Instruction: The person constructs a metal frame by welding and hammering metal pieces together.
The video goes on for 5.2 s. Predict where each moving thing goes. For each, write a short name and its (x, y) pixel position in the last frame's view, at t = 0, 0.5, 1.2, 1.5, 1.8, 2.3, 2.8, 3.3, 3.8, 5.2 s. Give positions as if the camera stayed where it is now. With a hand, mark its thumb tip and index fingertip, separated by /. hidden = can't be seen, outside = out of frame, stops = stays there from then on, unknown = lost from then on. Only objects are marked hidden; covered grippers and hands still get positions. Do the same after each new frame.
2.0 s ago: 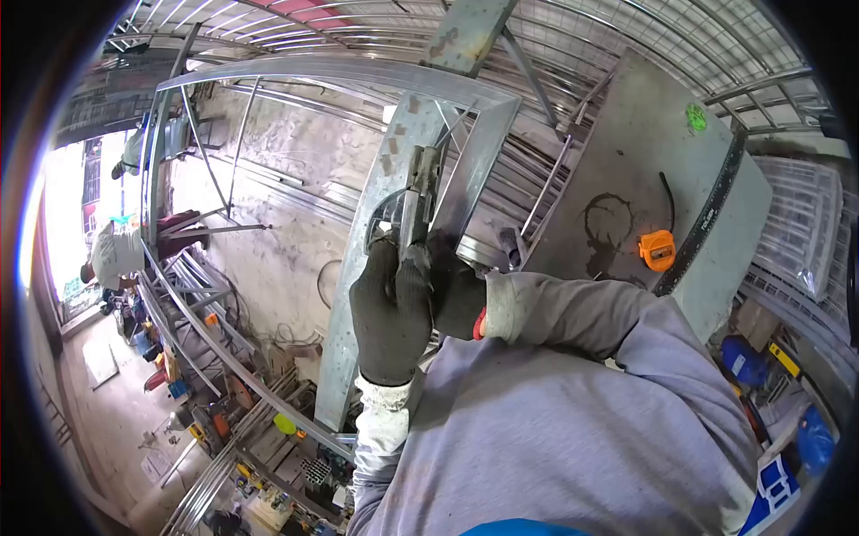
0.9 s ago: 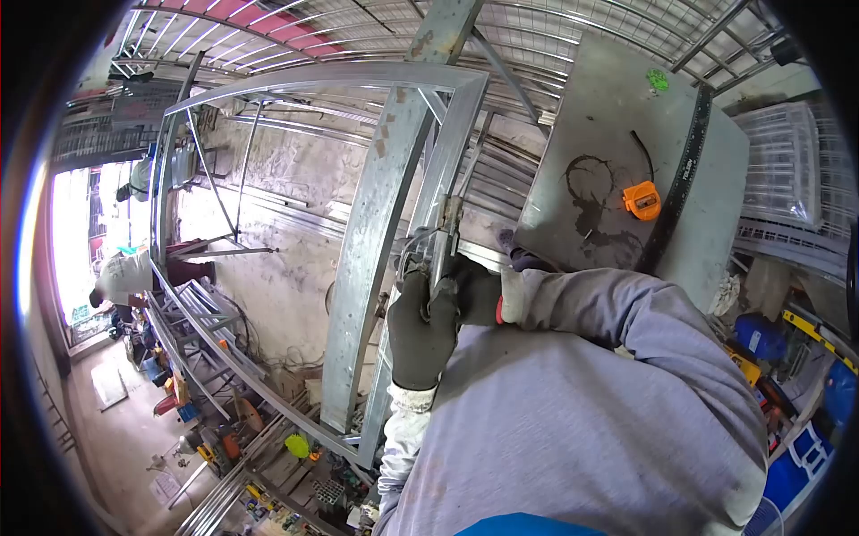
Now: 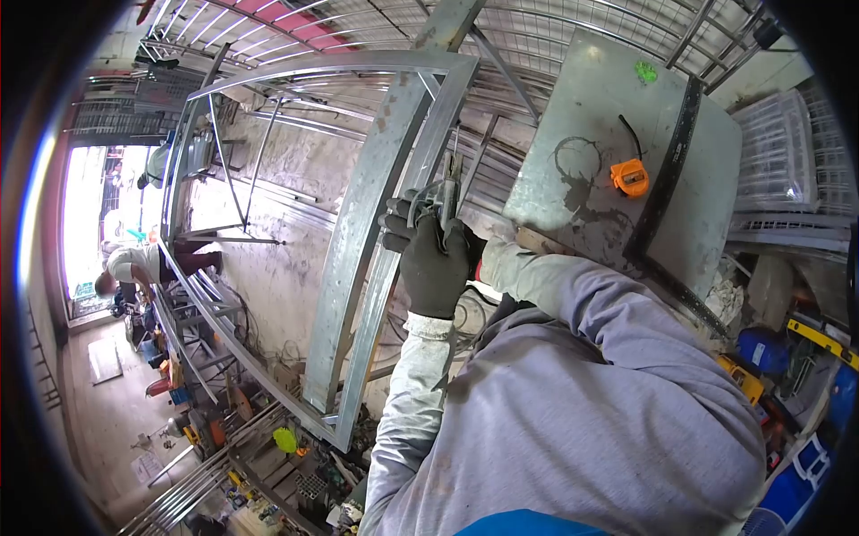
welding electrode holder with rod: (448, 196) (469, 210) (468, 209) stops
left hand: (456, 226)/(443, 233) (473, 235)/(452, 239) stops
right hand: (417, 234)/(408, 237) (435, 234)/(422, 234) (442, 228)/(424, 226) (444, 224)/(423, 221) (444, 223)/(423, 219) (446, 223)/(421, 217) (444, 221)/(417, 214) (444, 219)/(413, 210) (441, 216)/(407, 206) (471, 212)/(427, 191)

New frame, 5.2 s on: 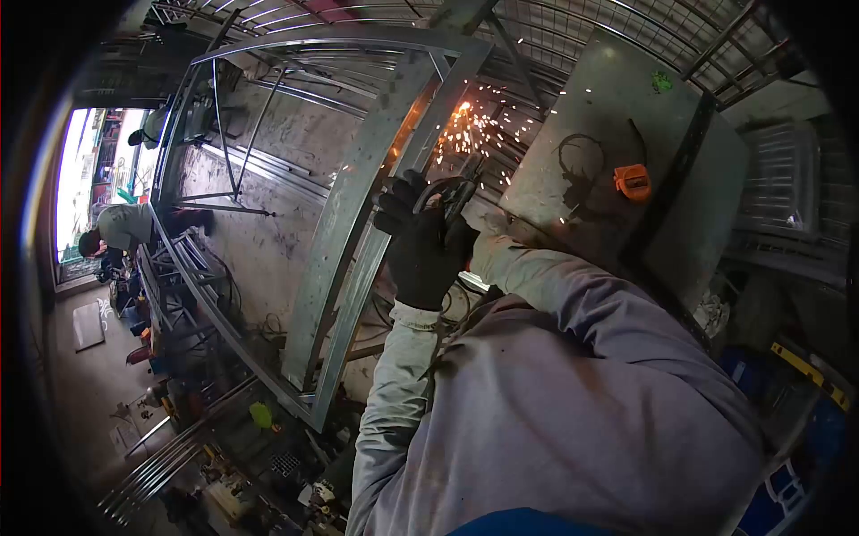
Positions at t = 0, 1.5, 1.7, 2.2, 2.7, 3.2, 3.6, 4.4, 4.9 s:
welding electrode holder with rod: (459, 194) (411, 98) (414, 98) (414, 101) (415, 103) (410, 99) (411, 96) (442, 74) (447, 67)
left hand: (463, 223)/(442, 218) (415, 113)/(411, 130) (417, 117)/(415, 130) (416, 117)/(415, 132) (420, 116)/(416, 133) (417, 117)/(416, 133) (417, 113)/(413, 134) (444, 91)/(437, 109) (445, 92)/(441, 102)
right hand: (469, 198)/(425, 172) (395, 174)/(400, 169) (396, 172)/(403, 167) (396, 169)/(403, 168) (397, 177)/(406, 174) (393, 180)/(400, 175) (394, 166)/(405, 161) (408, 166)/(410, 152) (417, 154)/(414, 139)

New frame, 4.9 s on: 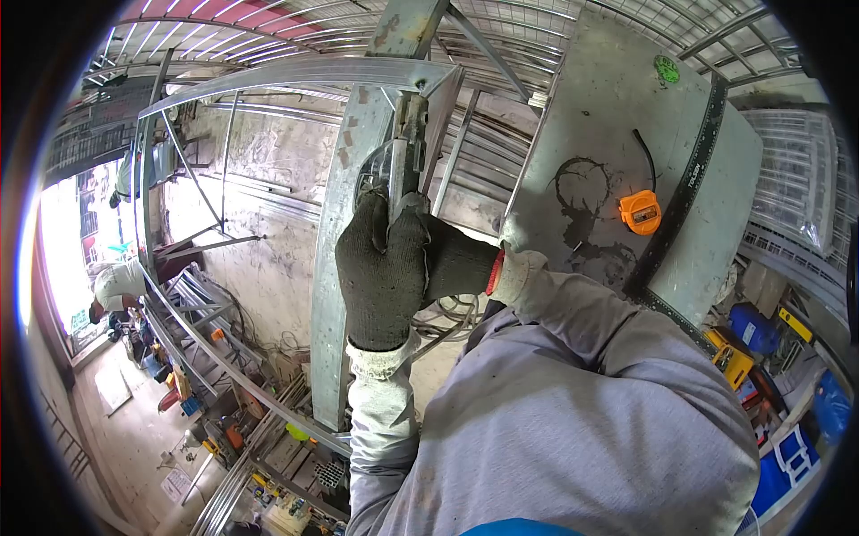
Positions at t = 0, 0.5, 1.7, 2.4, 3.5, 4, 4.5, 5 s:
welding electrode holder with rod: (405, 153) (406, 155) (389, 171) (394, 166) (385, 178) (386, 177) (299, 329) (317, 383)
left hand: (411, 206)/(409, 210) (411, 205)/(407, 225) (400, 217)/(401, 232) (403, 214)/(401, 233) (395, 224)/(396, 236) (395, 220)/(397, 240) (319, 346)/(336, 333) (329, 382)/(328, 370)
right hand: (396, 290)/(388, 266) (391, 277)/(377, 248) (385, 278)/(383, 263) (386, 280)/(384, 262) (382, 278)/(384, 264) (393, 279)/(384, 265) (438, 329)/(426, 315) (394, 291)/(355, 254)

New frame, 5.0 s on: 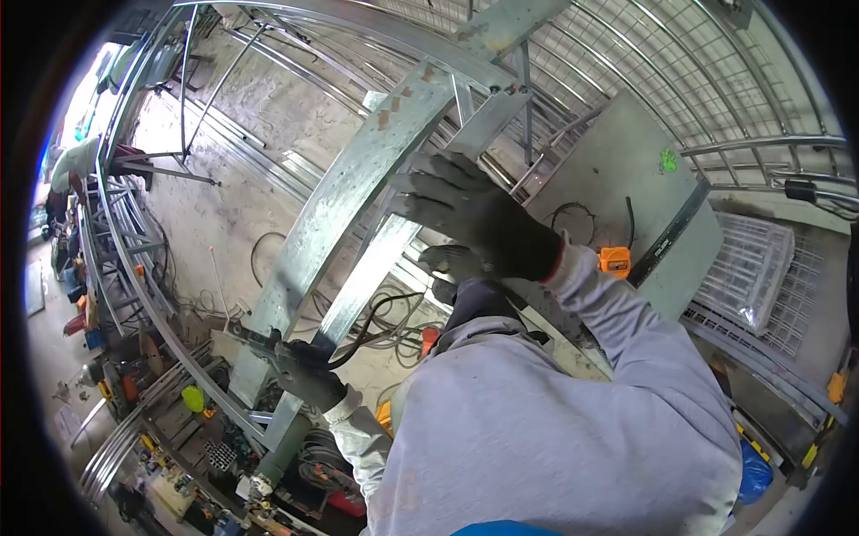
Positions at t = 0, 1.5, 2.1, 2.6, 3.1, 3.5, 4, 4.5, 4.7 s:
welding electrode holder with rod: (262, 344) (304, 483) (304, 482) (291, 471) (292, 470) (292, 469) (295, 467) (301, 474) (300, 473)
left hand: (278, 347)/(276, 333) (315, 481)/(316, 478) (311, 480)/(319, 480) (298, 471)/(310, 474) (300, 471)/(312, 474) (299, 470)/(310, 472) (306, 471)/(312, 471) (309, 473)/(319, 475) (308, 472)/(320, 475)
right hand: (425, 255)/(403, 204) (335, 473)/(333, 470) (331, 454)/(333, 460) (313, 449)/(321, 457) (321, 442)/(328, 449) (318, 448)/(323, 453) (315, 462)/(329, 461) (310, 450)/(319, 458) (317, 442)/(321, 453)

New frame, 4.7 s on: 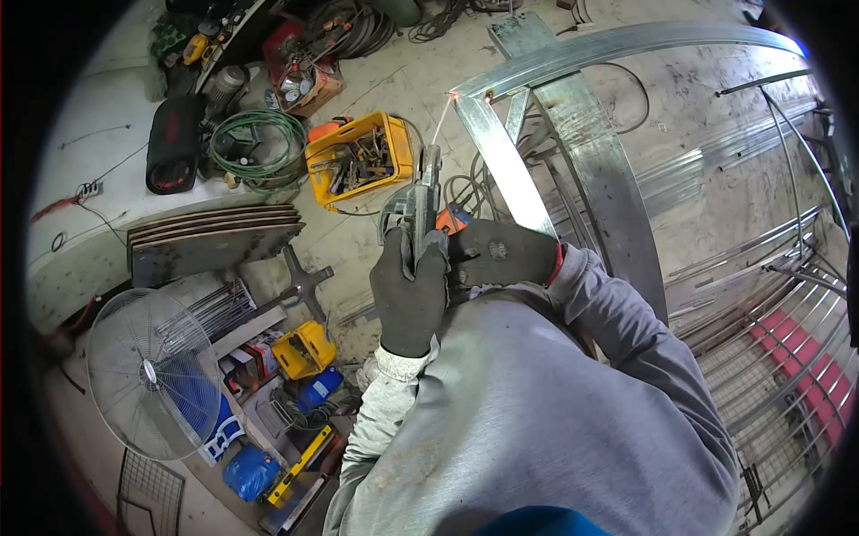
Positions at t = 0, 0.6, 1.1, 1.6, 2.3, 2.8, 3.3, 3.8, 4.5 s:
welding electrode holder with rod: (424, 201) (428, 199) (426, 199) (435, 203) (374, 210) (307, 279) (167, 362) (193, 359) (211, 186)
dark welding cable: hidden hidden hidden hidden (435, 289) (398, 322) (355, 321) (270, 161) (265, 116)
left hand: (432, 240)/(421, 255) (436, 237)/(428, 251) (431, 243)/(420, 252) (443, 240)/(430, 254) (397, 249)/(402, 252) (308, 278)/(326, 267) (165, 377)/(181, 382) (210, 360)/(217, 351) (230, 193)/(240, 172)
right hand: (478, 269)/(450, 247) (469, 278)/(450, 256) (475, 263)/(453, 254) (471, 279)/(451, 253) (460, 280)/(436, 263) (436, 300)/(415, 253) (445, 248)/(447, 240) (352, 205)/(382, 209) (295, 142)/(300, 129)

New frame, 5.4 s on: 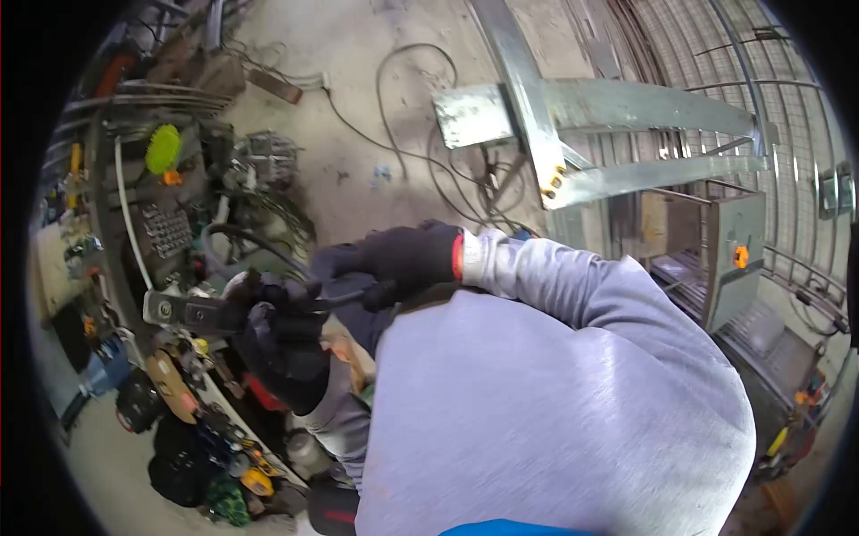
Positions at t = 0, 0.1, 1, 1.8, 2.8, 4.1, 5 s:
welding electrode holder with rod: (204, 314) (139, 273) (61, 184) hidden hidden hidden hidden
dark welding cable: (336, 300) (310, 277) (194, 197) outside hidden hidden hidden
left hand: (247, 314)/(239, 278) (177, 282)/(178, 250) (82, 176)/(79, 165) unknown
right hand: (371, 302)/(343, 270) (355, 278)/(341, 265) (289, 52)/(292, 38) outside unknown

